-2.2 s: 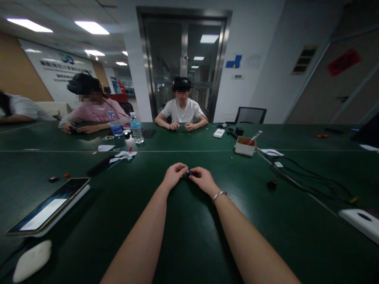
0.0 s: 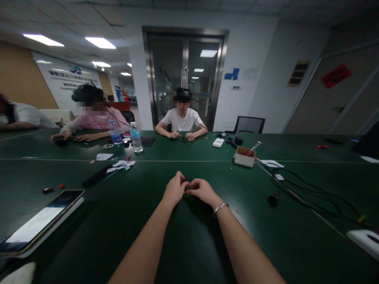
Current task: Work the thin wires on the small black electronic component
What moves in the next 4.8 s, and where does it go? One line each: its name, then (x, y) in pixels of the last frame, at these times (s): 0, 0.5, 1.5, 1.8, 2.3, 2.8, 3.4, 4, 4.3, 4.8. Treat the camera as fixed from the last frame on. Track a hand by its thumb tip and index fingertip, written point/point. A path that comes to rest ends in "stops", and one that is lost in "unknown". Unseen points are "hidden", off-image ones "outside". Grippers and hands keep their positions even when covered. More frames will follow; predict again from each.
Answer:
small black electronic component: (185, 184) (105, 194) (79, 206) (76, 209) (73, 213) (70, 218) stops
small black electronic component: (273, 200) (273, 201) (190, 180) (191, 180) (191, 181) (187, 180) (183, 181) (183, 181) (183, 181) (186, 179)
left hand: (188, 181)/(185, 180) (114, 190)/(113, 189) (89, 202)/(84, 207) (80, 207)/(81, 208) (78, 207)/(76, 216) (162, 181)/(158, 175) (181, 181)/(181, 177) (178, 176)/(181, 177) (177, 176)/(181, 177) (182, 180)/(185, 175)
right hand: (187, 191)/(189, 188) (263, 180)/(275, 180) (184, 182)/(184, 180) (185, 181)/(184, 180) (186, 181)/(184, 180) (182, 183)/(182, 178) (186, 181)/(184, 176) (185, 185)/(184, 177) (185, 186)/(184, 178) (188, 174)/(188, 180)

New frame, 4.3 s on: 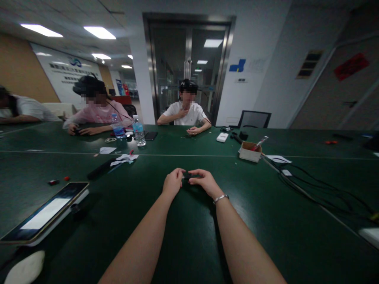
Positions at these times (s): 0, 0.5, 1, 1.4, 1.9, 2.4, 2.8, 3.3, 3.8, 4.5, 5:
right hand: (189, 180)/(189, 173) (193, 169)/(193, 175) (193, 168)/(193, 176) (192, 169)/(192, 176) (192, 169)/(192, 176) (191, 169)/(192, 176) (191, 169)/(192, 176) (191, 169)/(192, 174) (192, 170)/(191, 172) (192, 173)/(192, 163) (191, 174)/(190, 166)

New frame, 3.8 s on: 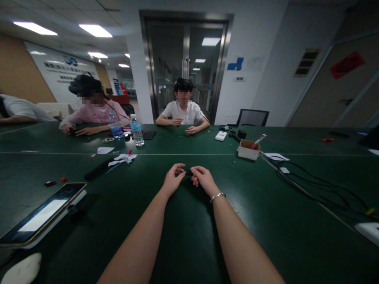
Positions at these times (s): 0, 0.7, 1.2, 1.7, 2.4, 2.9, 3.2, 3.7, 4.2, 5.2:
left hand: (184, 173)/(185, 166) (184, 173)/(184, 166) (184, 172)/(184, 166) (183, 172)/(182, 165) (182, 169)/(186, 170) (187, 171)/(184, 170) (186, 172)/(185, 173) (187, 169)/(184, 182) (189, 174)/(190, 171) (183, 167)/(182, 177)
right hand: (191, 168)/(190, 170) (191, 171)/(191, 162) (190, 172)/(188, 165) (190, 175)/(191, 161) (188, 177)/(185, 171) (190, 172)/(189, 173) (190, 172)/(190, 173) (188, 174)/(188, 172) (190, 171)/(190, 173) (187, 179)/(183, 169)

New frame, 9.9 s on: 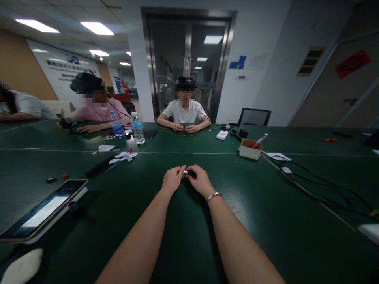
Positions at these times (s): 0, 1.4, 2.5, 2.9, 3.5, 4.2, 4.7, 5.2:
left hand: (185, 166)/(183, 176) (185, 169)/(184, 176) (184, 166)/(185, 173) (186, 169)/(186, 170) (185, 166)/(184, 176) (186, 168)/(184, 168) (185, 169)/(185, 169) (183, 166)/(182, 173)
right hand: (188, 176)/(185, 172) (189, 174)/(189, 169) (187, 175)/(186, 170) (188, 174)/(188, 169) (187, 175)/(186, 171) (187, 174)/(187, 170) (192, 171)/(191, 166) (189, 174)/(188, 168)

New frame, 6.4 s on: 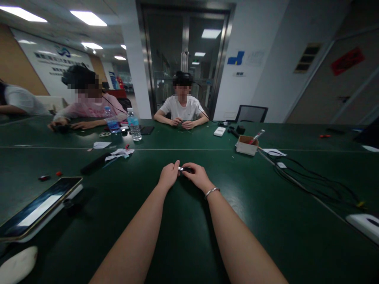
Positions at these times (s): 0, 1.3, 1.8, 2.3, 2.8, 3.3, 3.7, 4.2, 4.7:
left hand: (179, 161)/(179, 172) (183, 164)/(181, 170) (180, 161)/(182, 169) (182, 165)/(184, 165) (182, 163)/(181, 169) (178, 160)/(176, 171) (179, 159)/(177, 172) (184, 167)/(187, 163) (181, 162)/(181, 168)

